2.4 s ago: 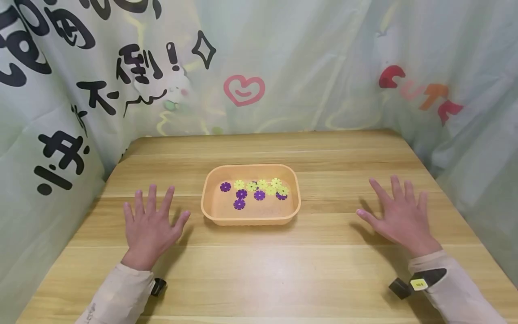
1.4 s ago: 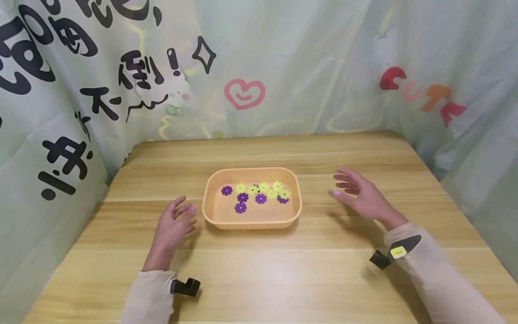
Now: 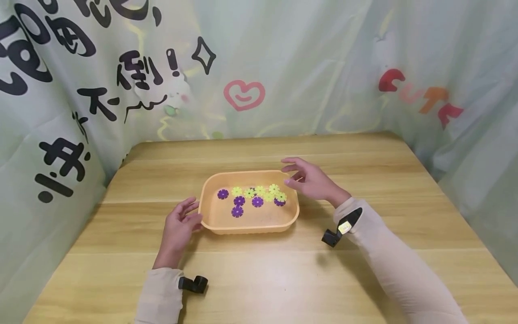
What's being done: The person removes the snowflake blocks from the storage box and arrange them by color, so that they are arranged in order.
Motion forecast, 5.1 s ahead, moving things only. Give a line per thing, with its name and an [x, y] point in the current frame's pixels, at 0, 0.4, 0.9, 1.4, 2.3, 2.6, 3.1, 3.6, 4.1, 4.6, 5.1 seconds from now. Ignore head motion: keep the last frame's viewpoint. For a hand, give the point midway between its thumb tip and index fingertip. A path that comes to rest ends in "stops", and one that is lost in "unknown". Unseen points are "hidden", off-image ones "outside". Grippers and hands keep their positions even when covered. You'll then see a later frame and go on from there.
right hand: [286, 172] [277, 176] [266, 185] [259, 189] [251, 194] [249, 196] [252, 198] [253, 199] [254, 201] stops

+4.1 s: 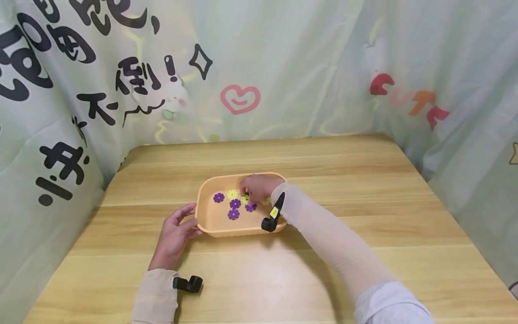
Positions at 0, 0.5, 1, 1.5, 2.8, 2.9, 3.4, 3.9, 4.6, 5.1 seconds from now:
yellow snowflake block: [246, 200] [246, 202] [245, 202] [246, 198] [255, 182] [257, 180] [269, 172] [285, 167] [303, 169] [311, 174]
right hand: [250, 203] [250, 206] [250, 206] [246, 204] [257, 184] [259, 182] [272, 173] [288, 169] [307, 170] [315, 176]

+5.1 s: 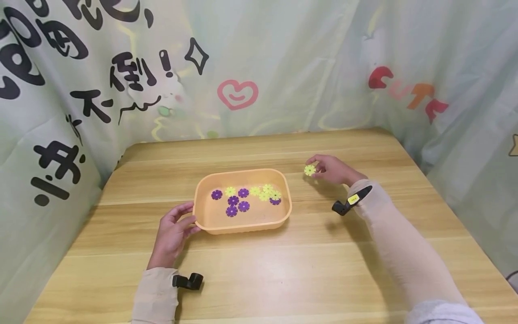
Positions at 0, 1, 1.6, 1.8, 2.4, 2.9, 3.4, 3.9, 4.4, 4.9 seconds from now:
right hand: [314, 171] [318, 178] [319, 179] [319, 179] [314, 175] [304, 171] [294, 169] [279, 169] [261, 177] [250, 185]

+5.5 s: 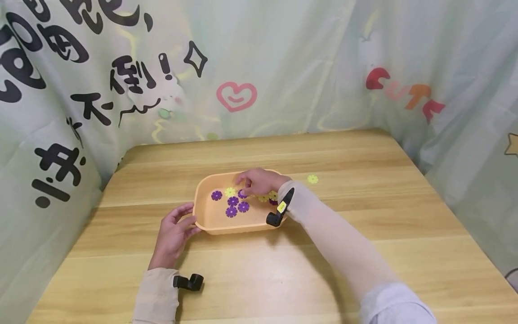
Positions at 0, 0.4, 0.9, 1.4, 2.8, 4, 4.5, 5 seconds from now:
yellow snowflake block: [230, 192] [230, 192] [230, 192] [231, 198] [234, 204] [237, 201] [241, 197] [245, 191]
right hand: [242, 191] [236, 193] [232, 194] [235, 200] [239, 205] [241, 205] [243, 202] [246, 195]

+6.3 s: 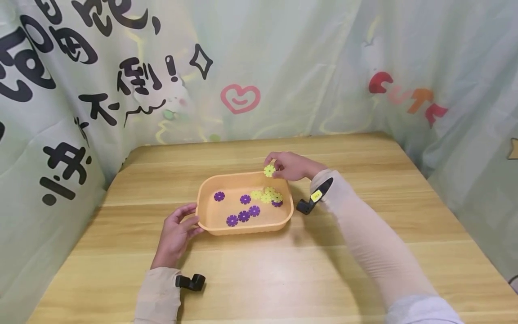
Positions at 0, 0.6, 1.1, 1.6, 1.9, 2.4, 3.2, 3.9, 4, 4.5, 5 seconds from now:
yellow snowflake block: [270, 170] [296, 166] [309, 168] [314, 170] [315, 171] [321, 174] [325, 178] [326, 181] [325, 181] [325, 181] hidden
right hand: [272, 172] [299, 168] [312, 171] [317, 171] [319, 172] [325, 175] [330, 180] [331, 183] [330, 183] [330, 182] [322, 176]

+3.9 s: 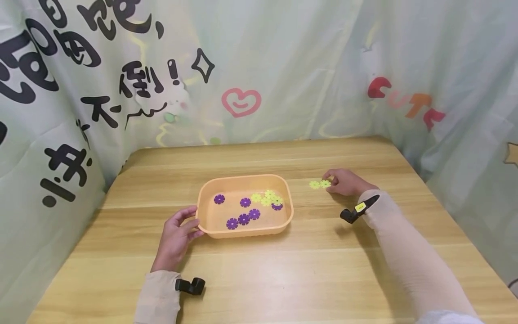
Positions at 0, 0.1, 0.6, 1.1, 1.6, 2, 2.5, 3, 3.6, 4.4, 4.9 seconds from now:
right hand: [330, 186] [329, 186] [329, 185] [322, 180] [307, 181] [298, 182] [280, 185] [263, 188] [258, 196] [257, 207] [256, 204]

